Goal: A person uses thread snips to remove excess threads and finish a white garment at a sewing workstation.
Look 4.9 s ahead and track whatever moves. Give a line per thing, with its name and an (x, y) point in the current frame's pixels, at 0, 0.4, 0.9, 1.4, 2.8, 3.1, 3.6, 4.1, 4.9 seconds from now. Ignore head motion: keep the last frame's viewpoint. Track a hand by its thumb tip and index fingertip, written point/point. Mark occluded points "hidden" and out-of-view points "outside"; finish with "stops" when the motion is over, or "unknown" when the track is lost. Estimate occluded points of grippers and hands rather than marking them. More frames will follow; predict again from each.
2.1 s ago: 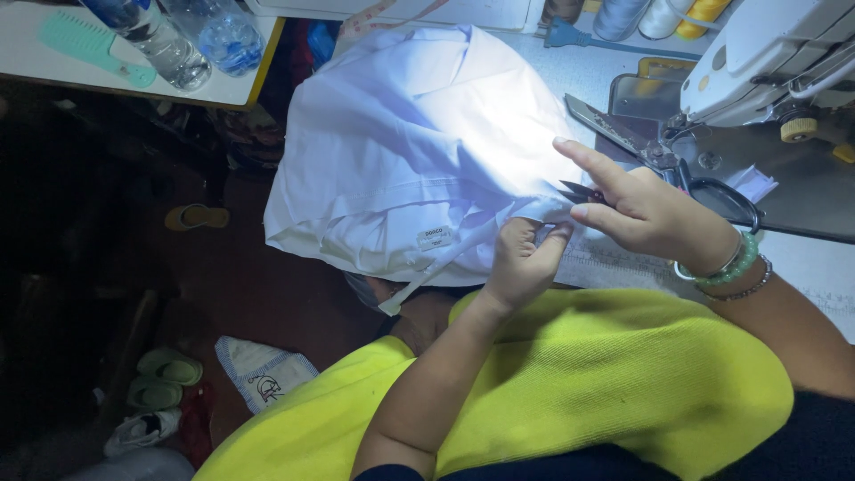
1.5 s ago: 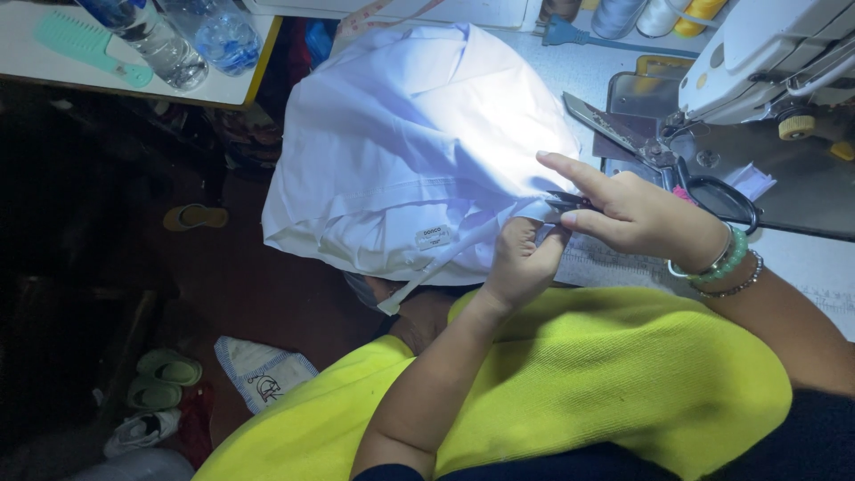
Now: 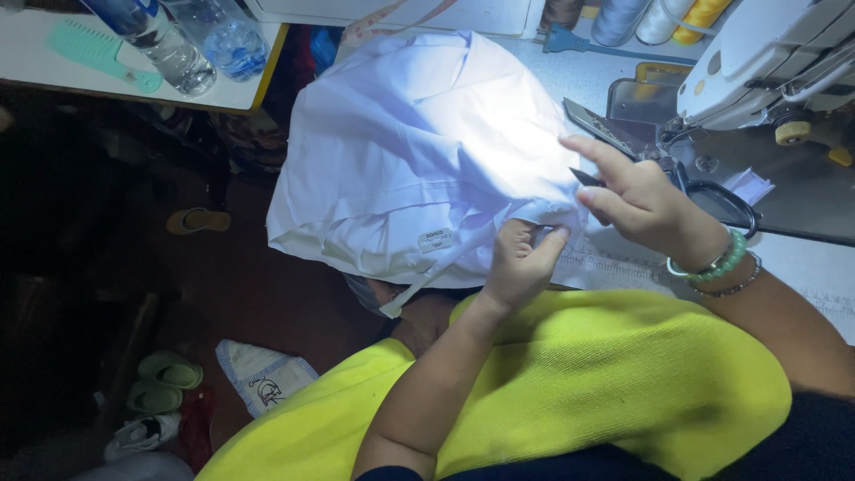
red thread snips: (590, 182) (576, 208) (568, 208) (566, 202) (589, 187) (587, 192) (583, 199) (590, 211) (580, 196)
left hand: (569, 223)/(577, 203) (566, 223)/(579, 215) (568, 222)/(576, 214) (568, 221)/(575, 205) (575, 223)/(574, 215) (567, 220)/(561, 215) (573, 216)/(568, 207) stops
right hand: (579, 196)/(561, 144) (565, 229)/(542, 173) (567, 227)/(539, 181) (570, 219)/(539, 181) (559, 177)/(556, 176) (585, 150)/(583, 165) (562, 196)/(566, 197) (573, 217)/(563, 209) (560, 175)/(556, 176)

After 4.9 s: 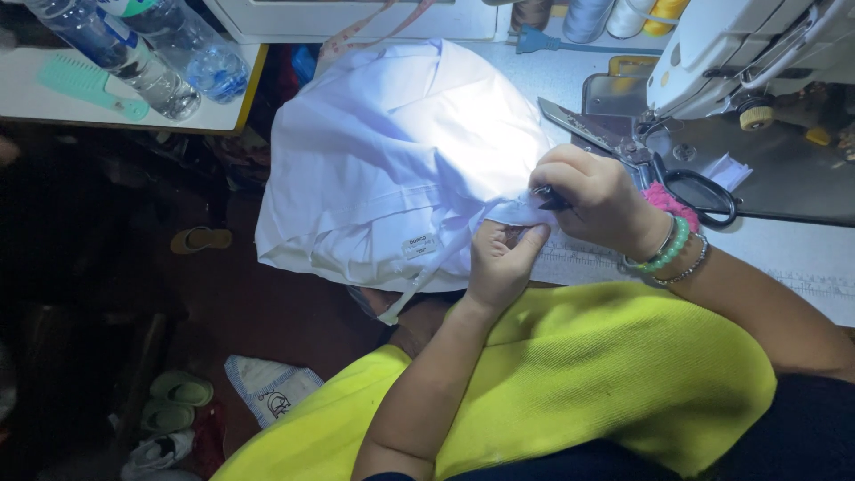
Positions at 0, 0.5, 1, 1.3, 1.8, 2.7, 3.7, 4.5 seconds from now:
red thread snips: (552, 199) (550, 207) (588, 179) (545, 211) (570, 194) (586, 165) (573, 179) (575, 185)
left hand: (551, 219)/(548, 213) (552, 219)/(549, 207) (482, 198)/(481, 186) (475, 204)/(467, 190) (492, 216)/(483, 207) (516, 228)/(514, 216) (468, 208)/(467, 189) (430, 205)/(427, 192)
right hand: (531, 179)/(527, 181) (526, 197)/(523, 187) (544, 171)/(542, 178) (511, 202)/(517, 205) (529, 186)/(531, 187) (542, 163)/(541, 174) (531, 174)/(532, 185) (532, 176)/(536, 189)

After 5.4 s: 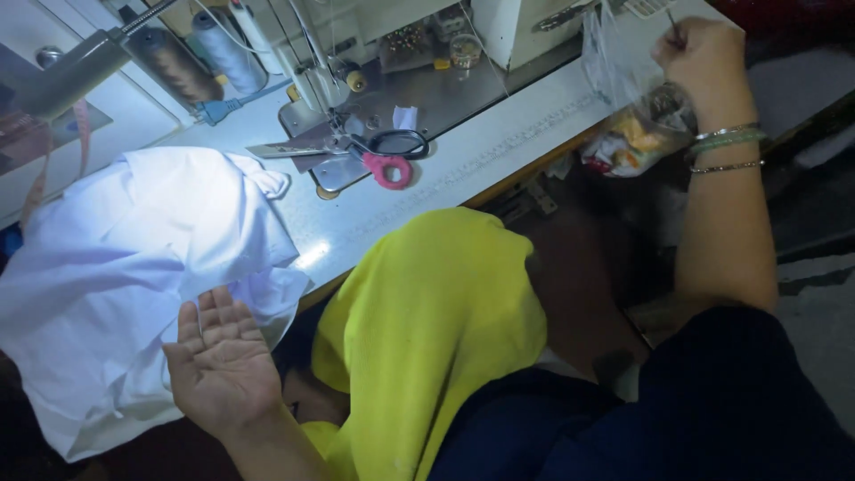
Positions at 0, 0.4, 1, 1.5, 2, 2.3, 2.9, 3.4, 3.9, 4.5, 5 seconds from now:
white garment: (150, 281) (144, 283) (296, 188) (337, 193) (357, 184) (367, 180) (365, 178) (376, 161) (387, 157) (390, 150) (379, 140)
red thread snips: (677, 35) (665, 37) (522, 192) (545, 194) (571, 196) stops
razor blade: hidden hidden hidden hidden (446, 196) (497, 182) (559, 179) (504, 208) (497, 221) (500, 212) (517, 209)
left hand: (172, 344)/(190, 308) (189, 336)/(200, 303) (296, 362)/(297, 357) unknown
right hand: (658, 44)/(666, 50) (667, 58)/(673, 51) (519, 209)/(526, 198) (466, 250)/(460, 242) (416, 252)/(420, 235) (466, 242)/(472, 229) (567, 187)/(591, 190) (505, 225)/(503, 216) (499, 232)/(515, 239) (500, 223)/(519, 238) (517, 218)/(535, 227)

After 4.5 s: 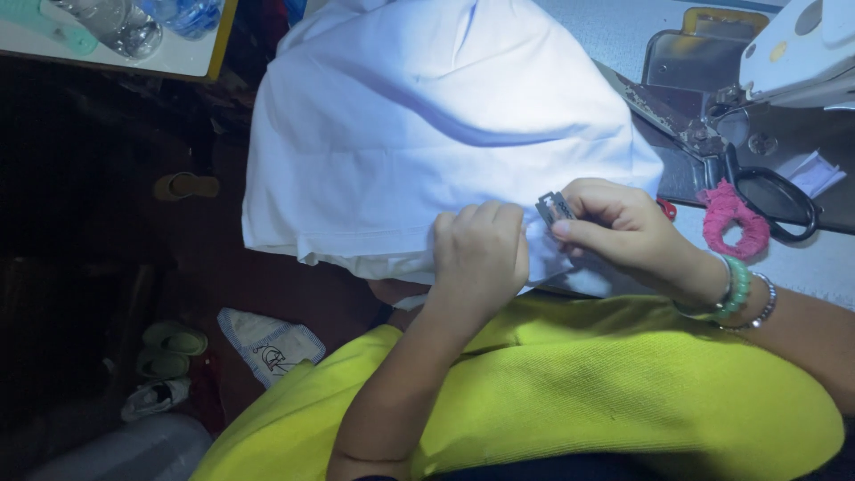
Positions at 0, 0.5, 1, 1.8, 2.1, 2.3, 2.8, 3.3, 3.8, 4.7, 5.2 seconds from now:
white garment: (444, 140) (437, 137) (441, 144) (449, 146) (450, 145) (447, 142) (441, 146) (444, 154) (459, 149) (464, 140) (462, 139)
razor blade: (556, 211) (585, 219) (550, 209) (544, 214) (569, 209) (590, 216) (563, 247) (561, 239) (548, 225) (543, 218) (542, 221)
right hand: (553, 225)/(572, 246) (584, 232)/(603, 244) (545, 220)/(572, 233) (540, 221)/(571, 236) (576, 221)/(597, 237) (600, 228)/(611, 240) (573, 253)/(596, 258) (564, 247)/(588, 257) (546, 236)/(576, 246) (543, 225)/(570, 241) (543, 226)/(571, 239)

